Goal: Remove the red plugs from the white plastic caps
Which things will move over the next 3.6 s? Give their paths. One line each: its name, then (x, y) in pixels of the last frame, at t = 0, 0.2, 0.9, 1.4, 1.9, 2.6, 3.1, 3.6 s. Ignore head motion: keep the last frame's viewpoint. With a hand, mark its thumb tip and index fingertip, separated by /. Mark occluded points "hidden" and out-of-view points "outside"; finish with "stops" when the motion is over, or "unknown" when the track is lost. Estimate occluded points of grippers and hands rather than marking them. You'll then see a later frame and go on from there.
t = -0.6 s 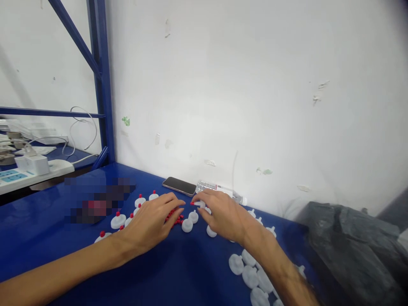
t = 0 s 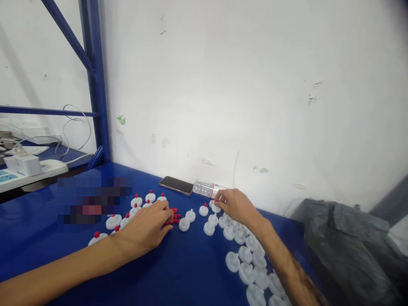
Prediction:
white plastic cap: (213, 220) (213, 220) (213, 220) (213, 212) (194, 215) (190, 206) (184, 203) (188, 205)
small red plug: hidden hidden hidden hidden (185, 210) (180, 206) (176, 205) hidden
left hand: (168, 223)/(168, 225) (167, 222)/(168, 226) (173, 216)/(174, 220) (178, 213)/(182, 215) (178, 214)/(186, 211) (177, 208)/(183, 205) (172, 204)/(174, 216) (176, 203)/(176, 210)
right hand: (216, 203)/(216, 203) (216, 205)/(215, 207) (219, 228)/(212, 217) (214, 219)/(211, 211) (194, 222)/(190, 213) (184, 216)/(187, 204) (174, 212)/(176, 203) (184, 209)/(181, 199)

